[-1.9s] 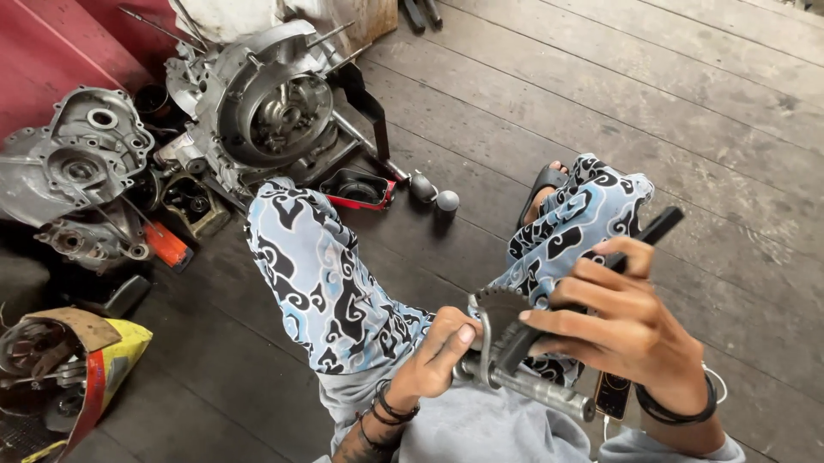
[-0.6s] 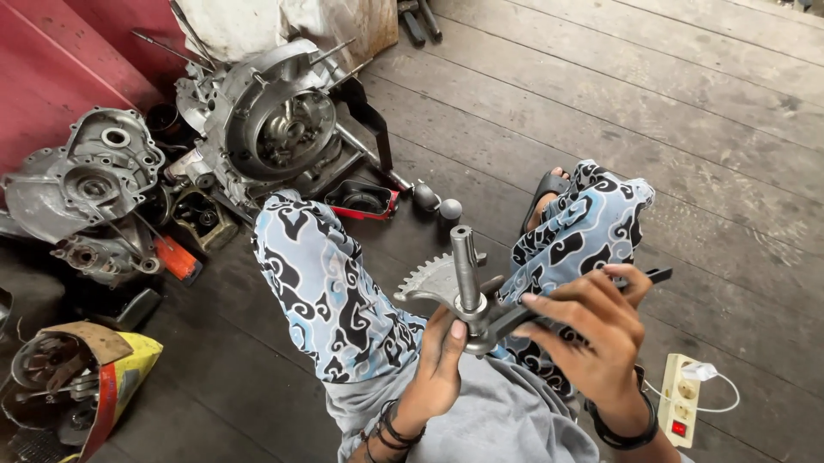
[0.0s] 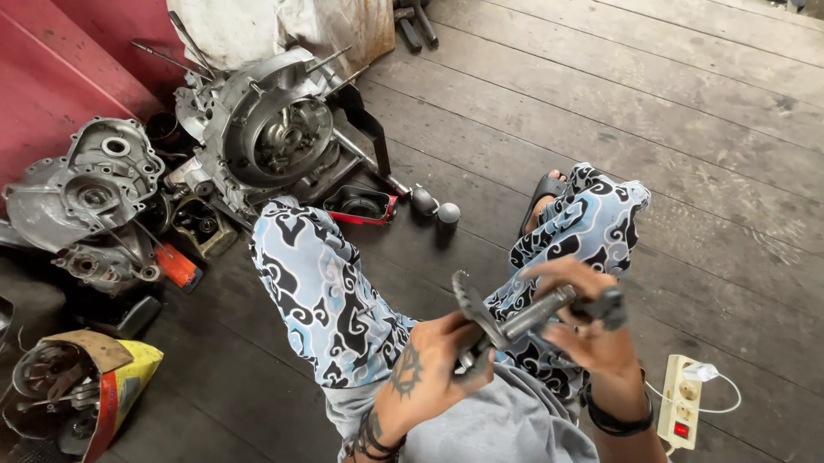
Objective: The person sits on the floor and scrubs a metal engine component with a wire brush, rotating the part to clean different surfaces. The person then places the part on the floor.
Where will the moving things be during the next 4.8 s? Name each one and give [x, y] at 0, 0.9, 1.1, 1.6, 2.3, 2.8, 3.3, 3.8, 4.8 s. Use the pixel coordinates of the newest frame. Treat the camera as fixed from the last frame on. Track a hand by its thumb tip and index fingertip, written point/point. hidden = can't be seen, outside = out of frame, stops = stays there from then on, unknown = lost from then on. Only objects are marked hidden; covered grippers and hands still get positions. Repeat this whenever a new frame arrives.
metal shaft with toothed sector gear: [492, 327] [492, 270] [459, 282] [476, 281] [487, 302] [497, 351] [510, 374] [513, 384] [513, 381]
black wire brush: [586, 309] [511, 332] [505, 352] [550, 300] [570, 288] [579, 303] [565, 293] [558, 305] [558, 294]
left hand: [491, 351]/[484, 350] [490, 305]/[487, 275] [442, 291]/[455, 268] [449, 294]/[464, 270] [478, 323]/[475, 318] [496, 387]/[467, 329] [513, 400]/[495, 335] [517, 417]/[515, 342] [510, 408]/[501, 356]
right hand: [546, 322]/[529, 283] [513, 320]/[499, 300] [481, 345]/[477, 308] [545, 305]/[534, 285] [543, 295]/[553, 283] [578, 302]/[562, 294] [523, 293]/[547, 295] [520, 317]/[549, 322] [529, 293]/[544, 293]

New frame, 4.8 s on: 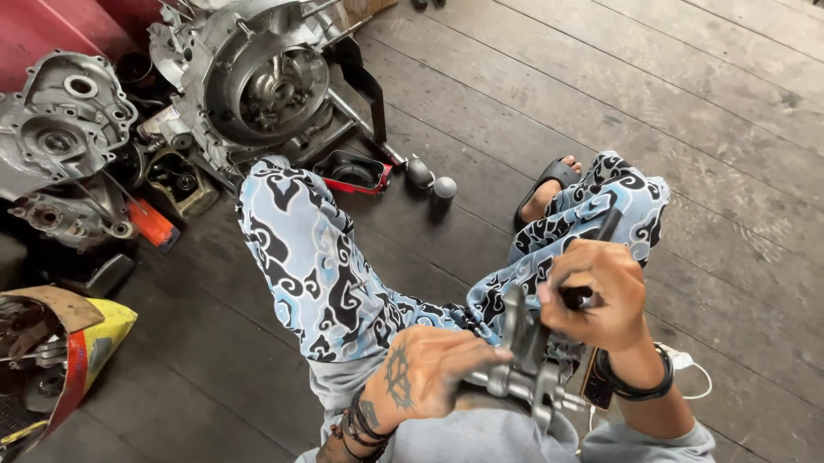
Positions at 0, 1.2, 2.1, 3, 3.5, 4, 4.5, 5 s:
metal shaft with toothed sector gear: [515, 373] [491, 338] [497, 345] [495, 374] [503, 381] [492, 367] [459, 355] [464, 344]
black wire brush: [570, 287] [567, 314] [581, 325] [580, 347] [609, 334] [607, 317] [599, 349] [589, 354]
left hand: [509, 400]/[505, 347] [458, 301]/[442, 340] [468, 303]/[451, 349] [471, 324]/[535, 300] [474, 332]/[530, 297] [447, 330]/[494, 310] [412, 317]/[485, 336] [419, 327]/[482, 317]
right hand: [540, 283]/[556, 284] [522, 339]/[539, 334] [525, 348]/[552, 343] [521, 372]/[542, 360] [535, 366]/[557, 355] [550, 343]/[571, 330] [547, 371]/[565, 352] [539, 384]/[558, 362]

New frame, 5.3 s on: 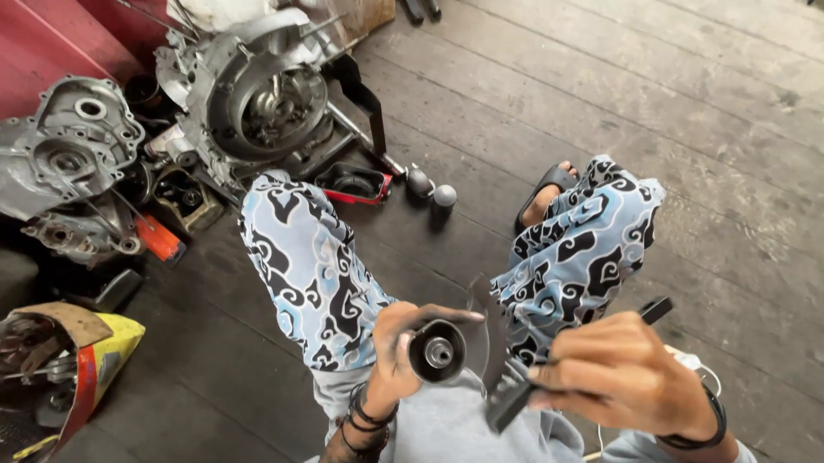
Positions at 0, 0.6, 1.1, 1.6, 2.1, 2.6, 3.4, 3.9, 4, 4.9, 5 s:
metal shaft with toothed sector gear: [456, 350] [443, 348] [487, 375] [480, 366] [467, 345] [466, 352] [468, 343] [478, 355] [481, 355] [479, 363] [475, 363]
black wire brush: [579, 361] [585, 348] [585, 319] [571, 323] [574, 315] [577, 317] [587, 319] [563, 309] [583, 263] [588, 267] [563, 313]
left hand: [410, 331]/[473, 321] [398, 333]/[462, 321] [447, 372]/[454, 347] [446, 373]/[443, 349] [432, 364]/[430, 339] [430, 369]/[430, 341] [431, 322]/[436, 321] [443, 335]/[444, 330] [441, 335]/[442, 330] [437, 344]/[444, 336] [439, 346]/[446, 337]
right hand: [532, 393]/[542, 368] [534, 384]/[549, 360] [536, 327]/[550, 324] [525, 340]/[540, 331] [528, 333]/[539, 330] [527, 335]/[542, 329] [518, 355]/[546, 345] [513, 350]/[532, 346] [515, 333]/[531, 327] [517, 341]/[528, 331] [516, 356]/[530, 348]

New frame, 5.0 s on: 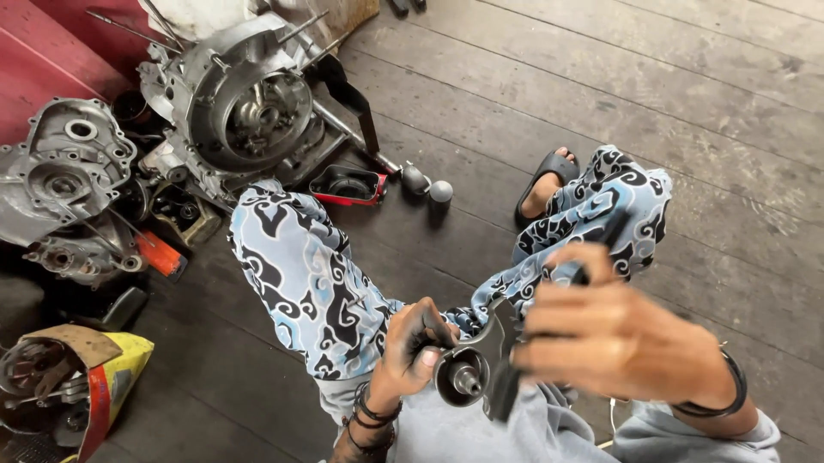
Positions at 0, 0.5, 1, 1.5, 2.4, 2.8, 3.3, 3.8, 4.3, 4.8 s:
metal shaft with toothed sector gear: [474, 367] [478, 366] [477, 363] [469, 350] [451, 249] [466, 128] [421, 95] [404, 88] [425, 106] [432, 118]
black wire brush: [558, 313] [579, 267] [577, 272] [548, 282] [569, 219] [584, 90] [461, 37] [466, 79] [474, 60] [477, 61]
left hand: [435, 352]/[444, 341] [430, 354]/[443, 335] [435, 346]/[442, 336] [427, 325]/[441, 262] [406, 223]/[423, 267] [460, 104]/[470, 118] [464, 100]/[433, 105] [434, 85]/[409, 95] [436, 90]/[431, 111] [436, 100]/[431, 122]
right hand: [512, 360]/[526, 350] [516, 340]/[528, 330] [503, 347]/[516, 333] [478, 351]/[492, 328] [536, 300]/[523, 208] [509, 76]/[513, 80] [427, 58]/[435, 40] [443, 88]/[445, 82] [440, 85]/[452, 76] [442, 89]/[461, 75]

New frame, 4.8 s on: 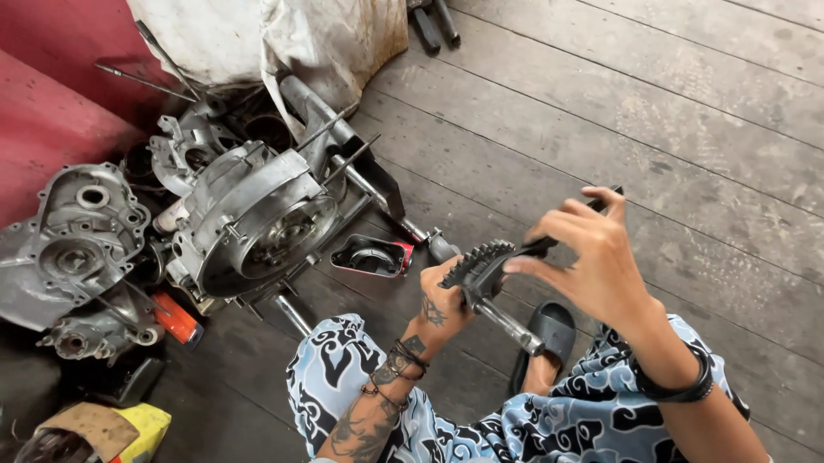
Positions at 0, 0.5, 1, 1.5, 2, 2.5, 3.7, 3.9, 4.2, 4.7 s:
metal shaft with toothed sector gear: [482, 288] [477, 282] [474, 284] [479, 283] [475, 270] [492, 272] [501, 284] [501, 289] [497, 286] [488, 276]
black wire brush: [543, 243] [520, 271] [543, 258] [541, 248] [512, 261] [557, 230] [576, 223] [536, 261] [533, 264] [577, 227]
left hand: [488, 274]/[478, 286] [490, 288]/[468, 295] [489, 274]/[466, 291] [486, 269]/[468, 290] [504, 263]/[484, 279] [527, 288]/[497, 285] [527, 299]/[518, 270] [521, 305]/[512, 272] [520, 303]/[510, 276] [502, 312]/[476, 315]
right hand: [498, 271]/[521, 255] [482, 293]/[511, 275] [496, 278]/[527, 263] [492, 277]/[521, 256] [476, 279]/[506, 263] [514, 251]/[541, 235] [522, 261]/[550, 239] [500, 291]/[530, 270] [497, 291]/[527, 269] [536, 235]/[551, 234]

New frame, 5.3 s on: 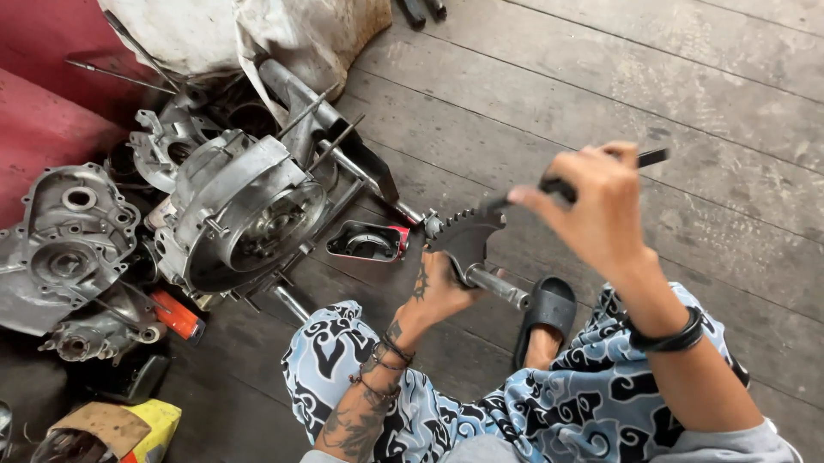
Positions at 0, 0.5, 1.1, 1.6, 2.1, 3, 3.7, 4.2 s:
metal shaft with toothed sector gear: [470, 255] [466, 235] [472, 263] [442, 249] [419, 265] [429, 285] [413, 270] [405, 270]
black wire brush: [569, 183] [520, 244] [556, 211] [576, 176] [559, 195] [502, 257] [483, 257] [481, 258]
left hand: [492, 285]/[470, 277] [522, 279]/[494, 261] [509, 284]/[477, 288] [479, 264]/[460, 253] [425, 280]/[408, 282] [442, 283]/[439, 288] [416, 266]/[405, 280] [391, 256]/[384, 276]
right hand: [507, 204]/[545, 194] [489, 262]/[503, 231] [520, 219]/[532, 220] [523, 187]/[555, 178] [513, 205]/[542, 191] [484, 257]/[496, 264] [471, 257]/[480, 249] [470, 258]/[477, 251]

